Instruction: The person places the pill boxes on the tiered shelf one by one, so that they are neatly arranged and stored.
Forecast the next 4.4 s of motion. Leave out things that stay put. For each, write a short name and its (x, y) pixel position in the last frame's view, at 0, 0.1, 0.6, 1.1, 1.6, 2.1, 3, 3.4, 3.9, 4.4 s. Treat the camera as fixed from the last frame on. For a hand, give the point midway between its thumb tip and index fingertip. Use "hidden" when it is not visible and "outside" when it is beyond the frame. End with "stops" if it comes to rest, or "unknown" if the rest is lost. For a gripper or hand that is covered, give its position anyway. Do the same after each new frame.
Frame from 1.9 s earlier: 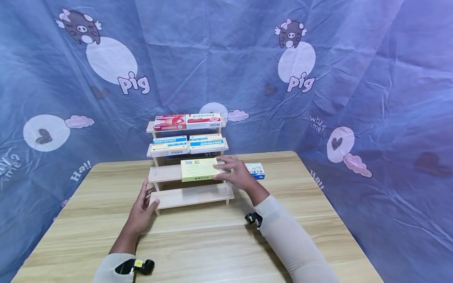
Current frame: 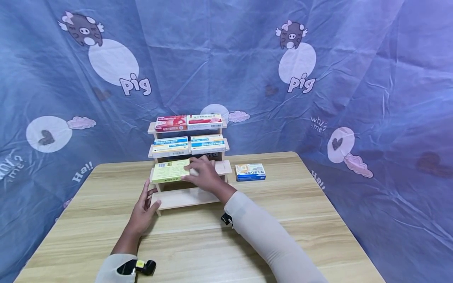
right hand: (185, 174) (185, 175) (184, 175) (185, 175) (194, 175) (205, 178) (225, 176) (238, 168) (246, 163) (253, 167)

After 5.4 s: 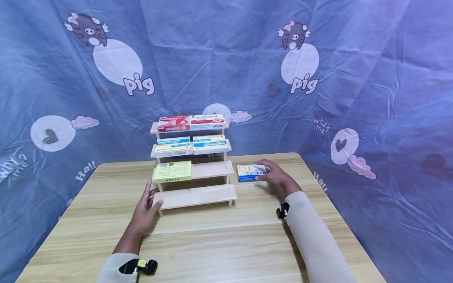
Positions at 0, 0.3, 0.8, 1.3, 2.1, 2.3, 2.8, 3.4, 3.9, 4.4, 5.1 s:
blue, white and orange pill box: (252, 173) (252, 173) (253, 172) (252, 173) (253, 173) (253, 173) (252, 170) (254, 162) (255, 157) (253, 153) (251, 154)
right hand: (261, 171) (261, 172) (263, 174) (265, 175) (266, 175) (266, 174) (266, 172) (268, 166) (271, 162) (267, 158) (267, 159)

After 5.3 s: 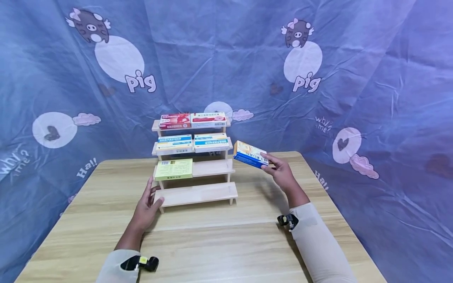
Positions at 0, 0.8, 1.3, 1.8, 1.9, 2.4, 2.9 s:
blue, white and orange pill box: (251, 155) (244, 162) (236, 163) (224, 164) (222, 164) (217, 165) (214, 165)
right hand: (267, 160) (260, 167) (252, 166) (239, 167) (237, 166) (232, 165) (229, 166)

